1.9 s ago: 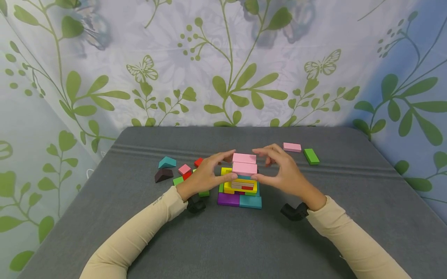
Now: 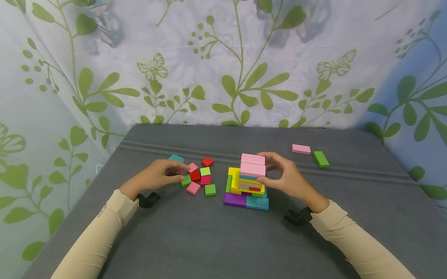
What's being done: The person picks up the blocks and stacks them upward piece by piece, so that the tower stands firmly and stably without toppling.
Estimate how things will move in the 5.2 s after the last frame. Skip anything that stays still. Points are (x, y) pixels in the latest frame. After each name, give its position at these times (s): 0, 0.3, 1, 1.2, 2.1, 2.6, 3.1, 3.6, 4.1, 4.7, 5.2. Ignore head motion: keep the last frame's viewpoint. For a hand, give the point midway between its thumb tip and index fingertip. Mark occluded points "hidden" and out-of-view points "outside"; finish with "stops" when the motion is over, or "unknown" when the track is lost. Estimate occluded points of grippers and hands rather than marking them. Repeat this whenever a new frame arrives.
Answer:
green square block: (186, 181) (186, 180) (189, 174) (198, 164) (245, 156) stops
green square block: (210, 190) (210, 190) (210, 190) (210, 190) (210, 190) (210, 190) (210, 190) (210, 190) (210, 189) (217, 171) (241, 152)
left hand: (189, 176) (186, 181) (191, 176) (199, 168) (248, 157) (250, 157) (234, 158) (216, 184) (214, 193) (220, 174) (244, 155)

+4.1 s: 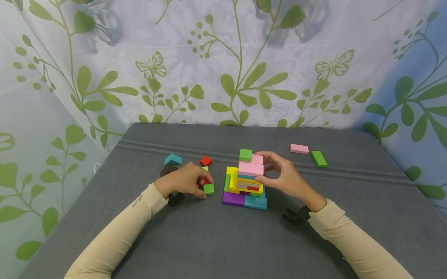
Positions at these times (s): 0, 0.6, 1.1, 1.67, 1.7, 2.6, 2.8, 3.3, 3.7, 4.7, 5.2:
green square block: (209, 188) (215, 170) (240, 151) (259, 154) stops
left hand: (212, 193) (219, 174) (242, 155) (261, 157) (262, 157) (254, 157) (251, 157) (252, 158) (241, 154) (195, 186) (198, 189)

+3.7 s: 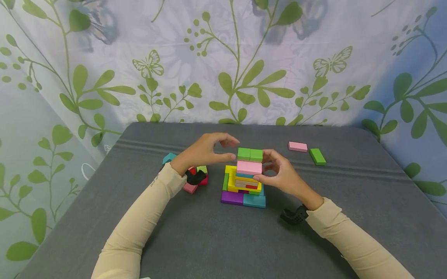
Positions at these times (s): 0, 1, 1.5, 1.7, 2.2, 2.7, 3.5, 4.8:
pink square block: (190, 188) (190, 188) (194, 186) (203, 180) (226, 166) (240, 165) stops
left hand: (239, 153) (193, 186) (196, 188) (204, 182) (228, 170) (241, 170) (244, 168) (206, 179)

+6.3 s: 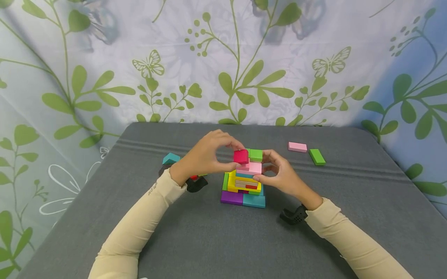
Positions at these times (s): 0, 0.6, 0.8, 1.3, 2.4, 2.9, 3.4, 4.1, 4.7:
magenta square block: (241, 157) (257, 163) stops
left hand: (244, 160) (260, 164) (259, 165) (250, 157) (245, 160) (244, 160) (244, 158) (211, 165) (205, 174)

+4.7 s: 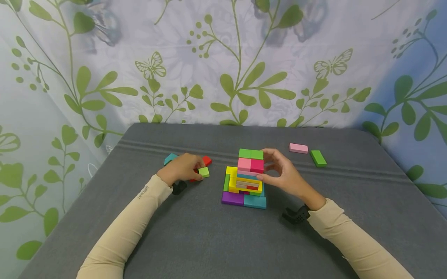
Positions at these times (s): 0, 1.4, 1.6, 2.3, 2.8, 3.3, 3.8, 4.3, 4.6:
lime green square block: (204, 172) (245, 150) stops
red square block: (193, 176) (193, 176) (193, 176) (193, 176) (193, 176) (193, 176) (193, 175) (200, 176) (207, 166)
left hand: (206, 175) (248, 152) (248, 153) (247, 150) (224, 155) (199, 167) (194, 175) (203, 177) (211, 170)

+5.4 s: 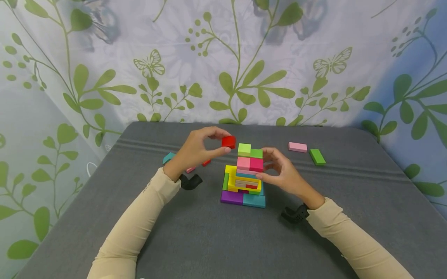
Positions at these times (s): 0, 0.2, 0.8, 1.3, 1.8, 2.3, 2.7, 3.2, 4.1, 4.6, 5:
red square block: (228, 142) (241, 142) (258, 149) stops
red square block: (207, 163) (207, 163) (207, 163) (207, 163) (207, 163) (207, 163) (207, 163) (207, 163) (211, 169) (211, 170) (217, 159)
left hand: (232, 145) (245, 146) (262, 152) (261, 153) (260, 153) (241, 142) (219, 147) (210, 155) (210, 172) (215, 172) (220, 164)

